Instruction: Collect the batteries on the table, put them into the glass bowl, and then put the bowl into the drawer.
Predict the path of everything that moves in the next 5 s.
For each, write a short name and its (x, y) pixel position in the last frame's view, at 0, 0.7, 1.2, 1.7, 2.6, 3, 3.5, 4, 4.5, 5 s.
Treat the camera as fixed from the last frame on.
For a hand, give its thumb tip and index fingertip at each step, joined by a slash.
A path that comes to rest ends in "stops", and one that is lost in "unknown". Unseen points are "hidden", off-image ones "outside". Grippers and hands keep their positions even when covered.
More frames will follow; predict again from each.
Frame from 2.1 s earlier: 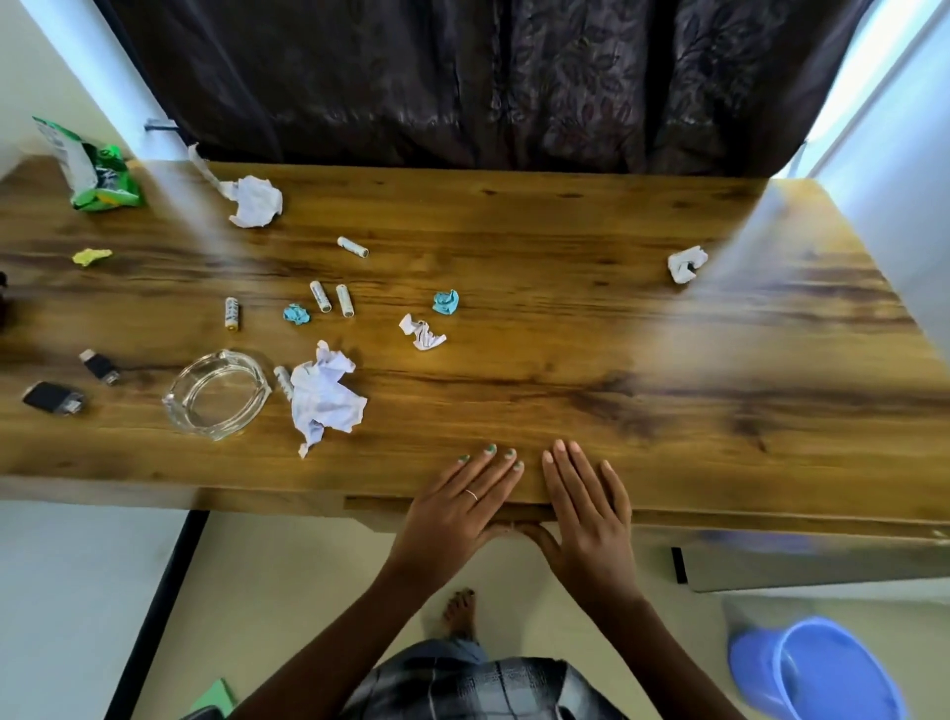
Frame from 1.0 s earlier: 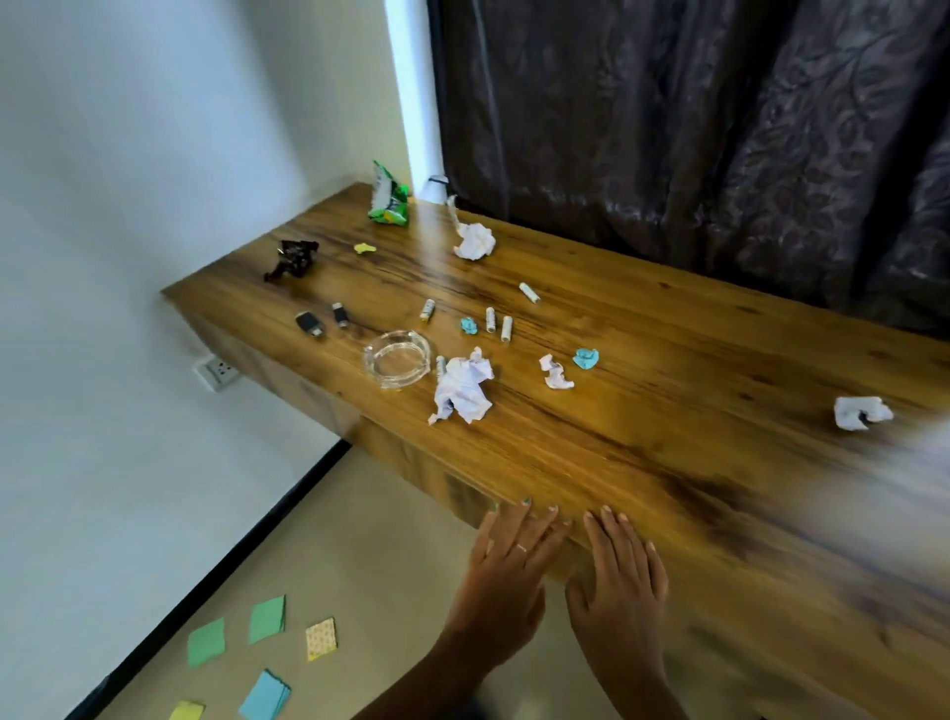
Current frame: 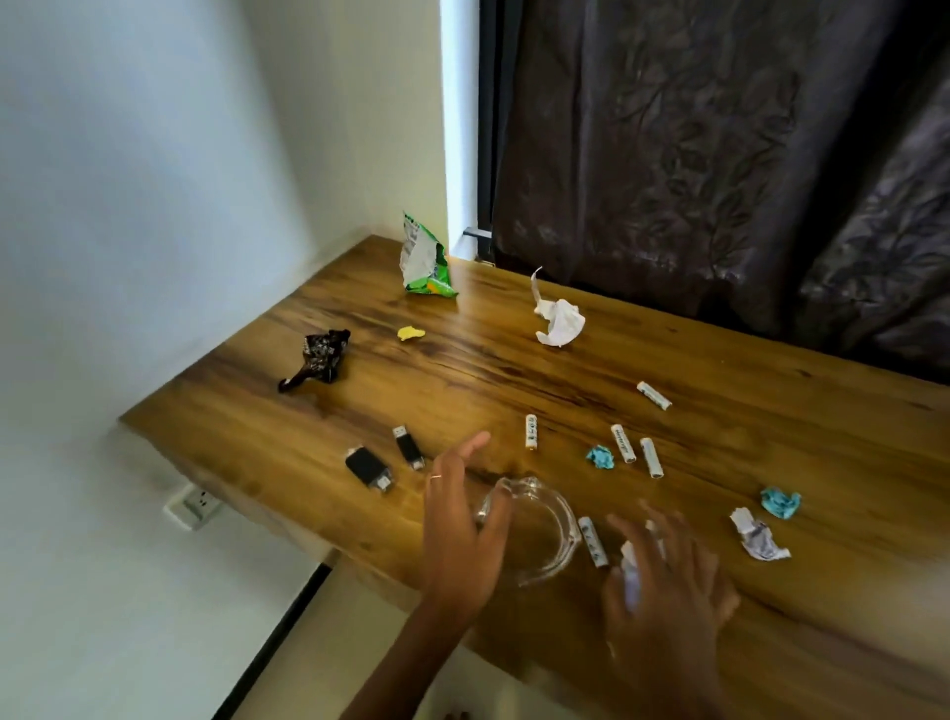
white AA battery: (652, 457) (652, 457) (641, 415) (510, 430) (503, 442) (500, 440) (491, 442) (461, 436) (480, 459) (503, 515)
white AA battery: (623, 442) (623, 442) (623, 442) (623, 442) (521, 453) (519, 451) (509, 451) (477, 441) (498, 467) (521, 520)
white AA battery: (653, 395) (653, 395) (653, 395) hidden hidden (649, 393) (516, 434) (483, 425) (504, 452) (525, 505)
white AA battery: (531, 430) (531, 430) (531, 430) hidden hidden hidden hidden (526, 421) (501, 430) (530, 496)
left hand: (511, 483)/(493, 431) (513, 406)/(516, 377) (517, 372)/(534, 362) (517, 375)/(555, 378) (514, 389)/(545, 391) (513, 388)/(544, 388) (499, 386)/(532, 392) (466, 384)/(494, 381) (489, 411)/(532, 412) (501, 457)/(537, 476)
right hand: (608, 568)/(604, 512) (641, 446)/(644, 418) (631, 416)/(631, 399) (599, 394)/(603, 384) (585, 371)/(580, 369) (649, 399)/(649, 392) (518, 399)/(518, 397) (514, 424)/(521, 404) (496, 429)/(492, 415) (526, 480)/(519, 475)

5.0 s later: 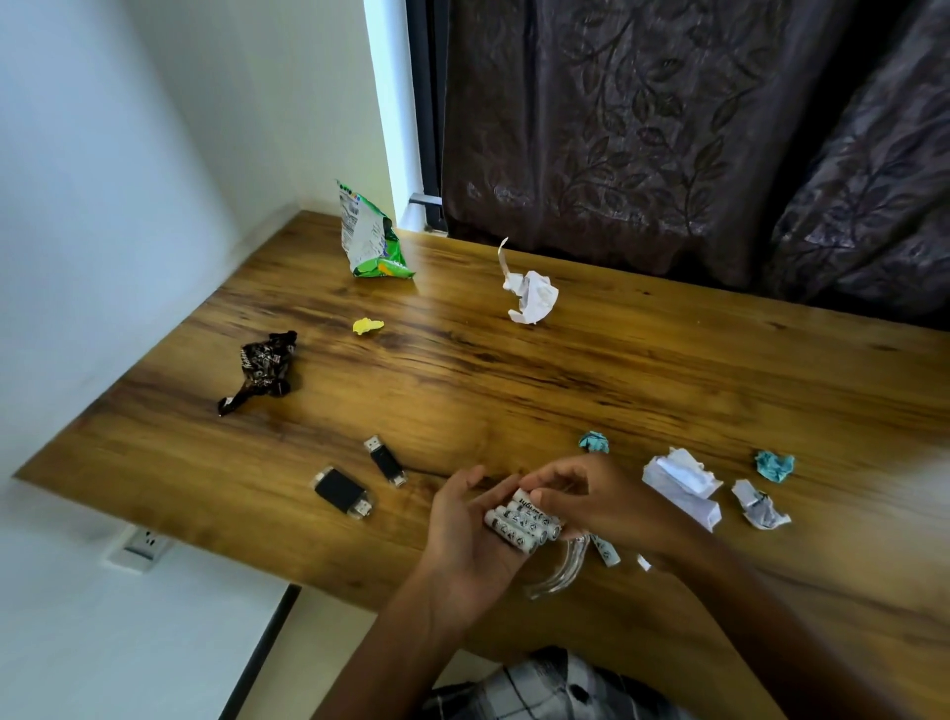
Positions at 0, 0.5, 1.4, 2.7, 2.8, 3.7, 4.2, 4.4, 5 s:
white AA battery: (604, 549) hidden hidden hidden hidden (605, 507) (547, 564) (545, 565) (537, 575)
large crumpled white paper: (683, 490) (683, 490) (683, 490) (683, 490) (683, 490) (660, 471) (661, 494) stops
left hand: (498, 468)/(538, 481) (495, 466)/(520, 481) (562, 565)/(518, 469) (530, 547)/(511, 459) (529, 540)/(509, 455) (529, 525)/(511, 461) (498, 509)/(507, 466) (499, 509)/(511, 470) (483, 519)/(489, 479)
right hand: (529, 491)/(519, 483) (528, 513)/(515, 484) (558, 511)/(538, 487) (545, 543)/(518, 536) (568, 521)/(540, 524) (589, 510)/(583, 478) (557, 544)/(513, 542) (558, 546)/(519, 542) (546, 590)/(522, 580)

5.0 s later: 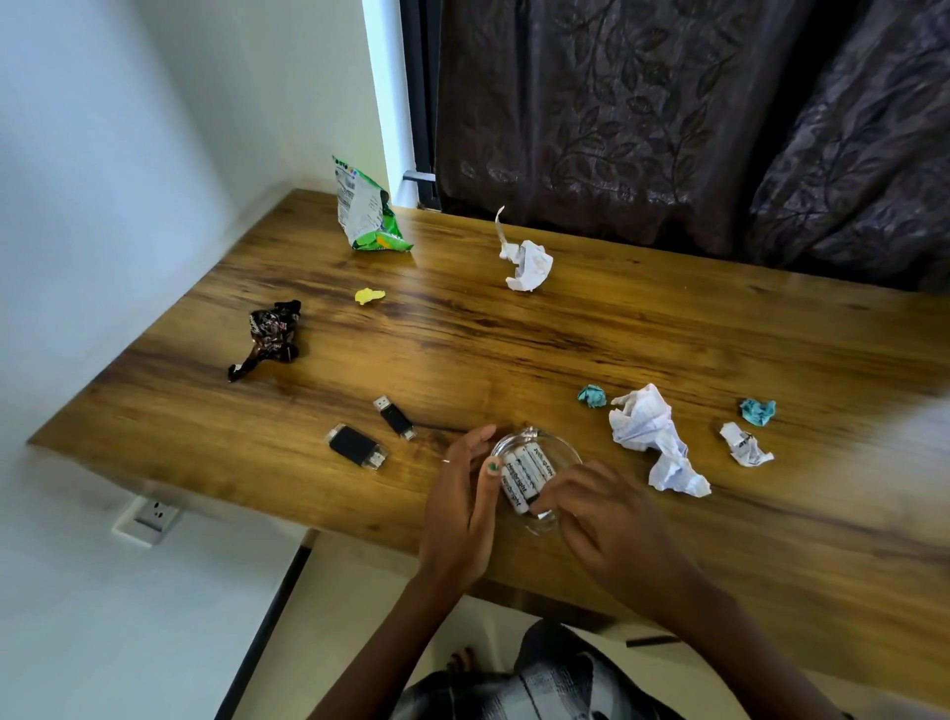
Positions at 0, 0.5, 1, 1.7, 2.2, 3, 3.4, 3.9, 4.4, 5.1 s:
clear glass bowl: (534, 478) (534, 478) (534, 478) (534, 478) (534, 478) (534, 478) (534, 478) (534, 478) (529, 479) (516, 556)
wooden desk drawer: hidden (335, 539) (335, 539) (336, 535) (350, 566) (349, 610) (337, 620) (328, 640) (339, 641) (339, 641)
left hand: (495, 454)/(496, 426) (483, 538)/(481, 502) (511, 697)/(467, 647) (455, 590)/(501, 579) (434, 654)/(505, 669) (494, 664)/(466, 610) (498, 713)/(450, 648) outside/(442, 684) outside/(461, 706) outside/(459, 716)
right hand: (554, 518)/(531, 512) (614, 560)/(583, 551) (655, 606)/(632, 555) (656, 650)/(642, 565) outside/(655, 593) outside outside outside (501, 534)/(551, 431) (480, 610)/(531, 484)

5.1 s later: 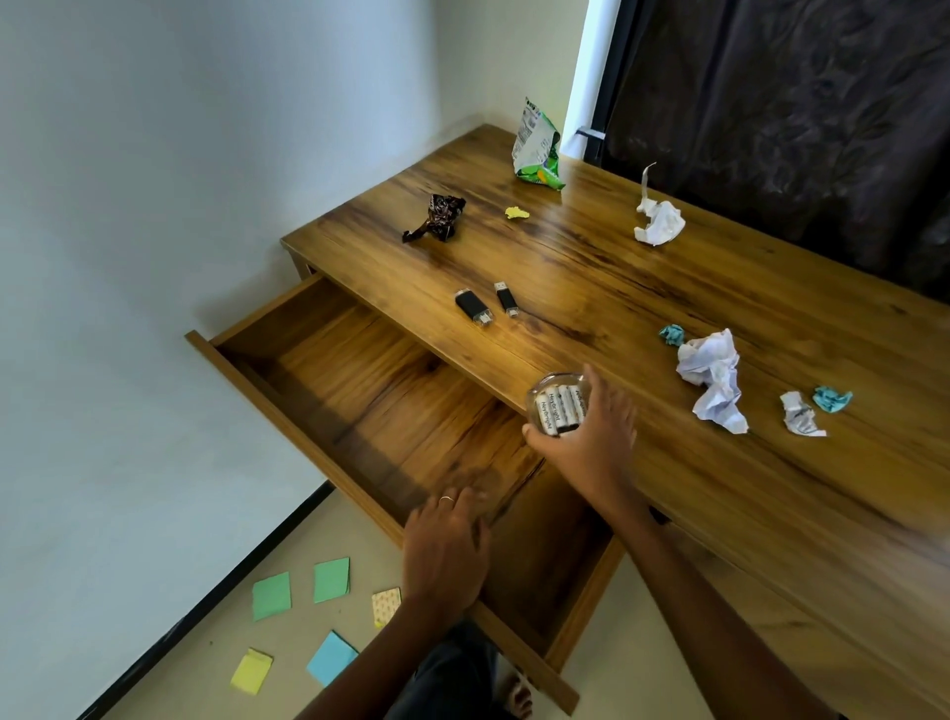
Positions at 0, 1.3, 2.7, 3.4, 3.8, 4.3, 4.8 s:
clear glass bowl: (563, 405) (521, 558) (516, 566) (512, 544) stops
wide black USB drive: (473, 306) (473, 306) (473, 306) (473, 306) (473, 306) (459, 313) (398, 365)
left hand: (487, 515)/(484, 492) (483, 526)/(483, 522) (506, 528)/(499, 516) (466, 458)/(466, 428) (435, 432)/(430, 412) (411, 399)/(421, 401) (402, 358)/(430, 356)
right hand: (524, 425)/(593, 362) (517, 587)/(504, 501) (506, 563)/(503, 506) (502, 480)/(486, 451) (478, 336)/(479, 307) (453, 328)/(447, 311) (386, 363)/(383, 350)

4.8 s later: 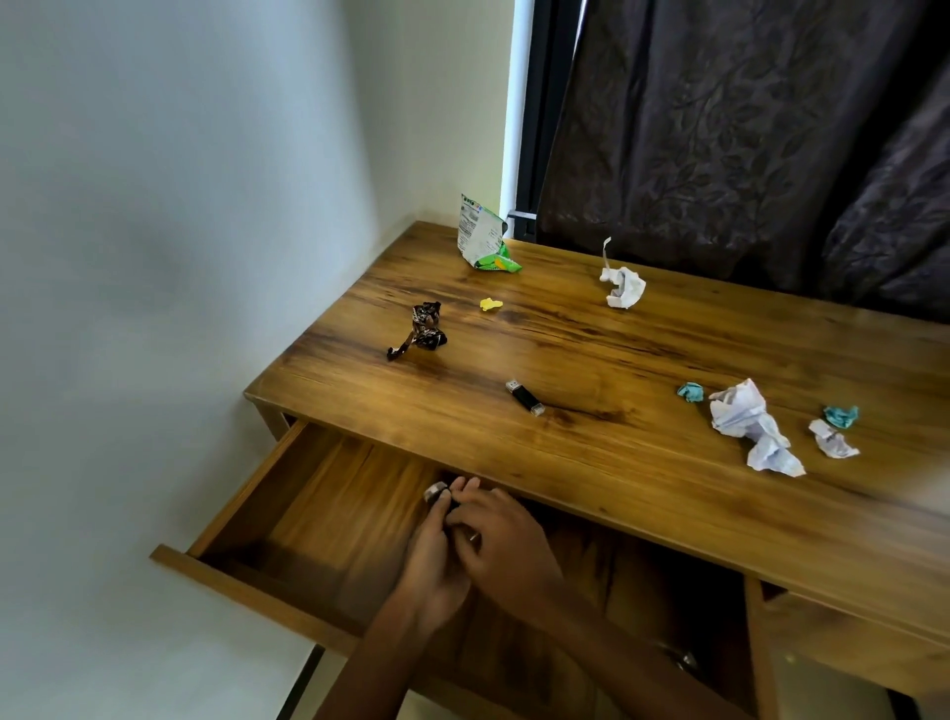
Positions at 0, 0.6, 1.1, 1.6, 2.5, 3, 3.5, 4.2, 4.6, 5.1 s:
wooden desk drawer: (468, 579) (468, 579) (468, 579) (468, 579) (468, 579) (468, 579) (468, 579) (468, 579) (468, 579) (450, 587)
wide black USB drive: (448, 508) (433, 552) (478, 546) (551, 591) (550, 652) (579, 683) (582, 686) (584, 683) (586, 675) (586, 675)
slim black USB drive: (524, 396) (520, 387) (524, 445) (583, 566) (574, 661) (600, 691) (603, 695) (604, 692) (612, 688) (612, 688)
left hand: (451, 499)/(476, 484) (441, 532)/(456, 518) (483, 529)/(502, 524) (565, 571)/(570, 573) (535, 634)/(539, 597) (571, 684)/(579, 634) (574, 686)/(582, 636) (581, 678)/(583, 626) (578, 593)/(590, 579) (507, 634)/(506, 614)
right hand: (451, 517)/(436, 500) (511, 407)/(508, 373) (525, 460)/(511, 445) (575, 576)/(565, 524) (587, 637)/(575, 616) (599, 663)/(580, 633) (600, 655)/(585, 630) (595, 656)/(584, 623) (589, 665)/(576, 636) (595, 673)/(596, 650)

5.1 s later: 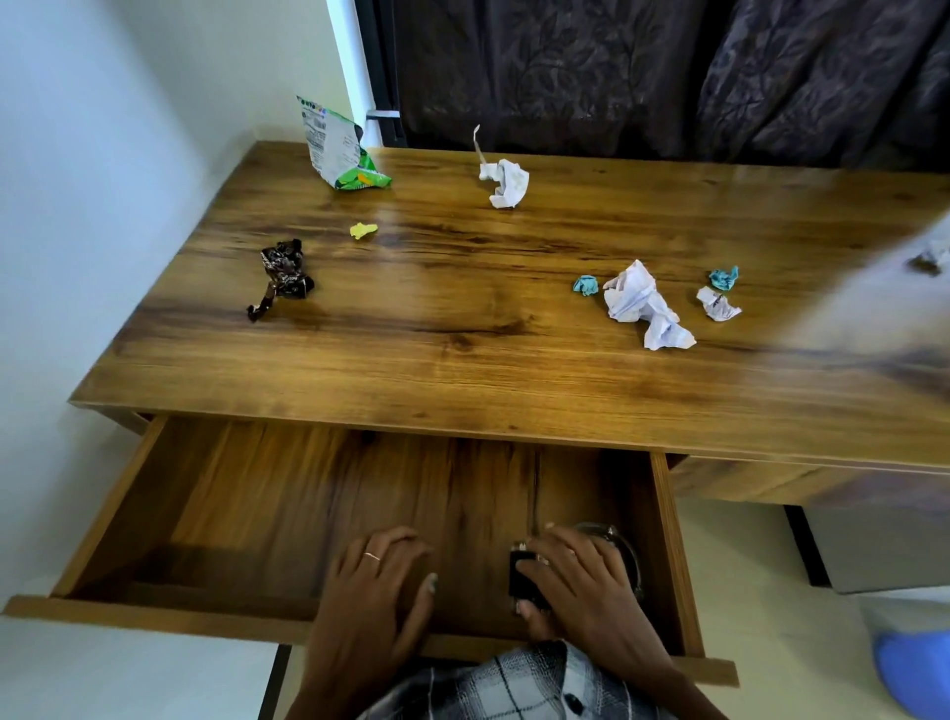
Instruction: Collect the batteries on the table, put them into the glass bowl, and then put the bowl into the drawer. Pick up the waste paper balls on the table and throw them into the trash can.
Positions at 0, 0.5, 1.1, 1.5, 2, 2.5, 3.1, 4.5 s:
wooden desk drawer: (378, 542) (389, 504) (393, 459) (383, 449) (375, 449) (375, 449) hidden hidden
large crumpled white paper: (644, 304) (644, 304) (644, 304) (644, 304) (644, 304) (644, 304) (673, 279) (646, 285)
left hand: (433, 578)/(433, 556) (437, 508)/(429, 465) (484, 466)/(464, 387) (479, 441)/(465, 391) (486, 445)/(470, 389) (577, 377)/(545, 351) (676, 234)/(666, 220) (637, 248)/(660, 249)
right hand: (522, 587)/(524, 563) (531, 514)/(531, 485) (511, 469)/(528, 398) (522, 453)/(525, 403) (531, 446)/(529, 409) (589, 378)/(587, 340) (696, 280)/(668, 246) (702, 291)/(695, 282)

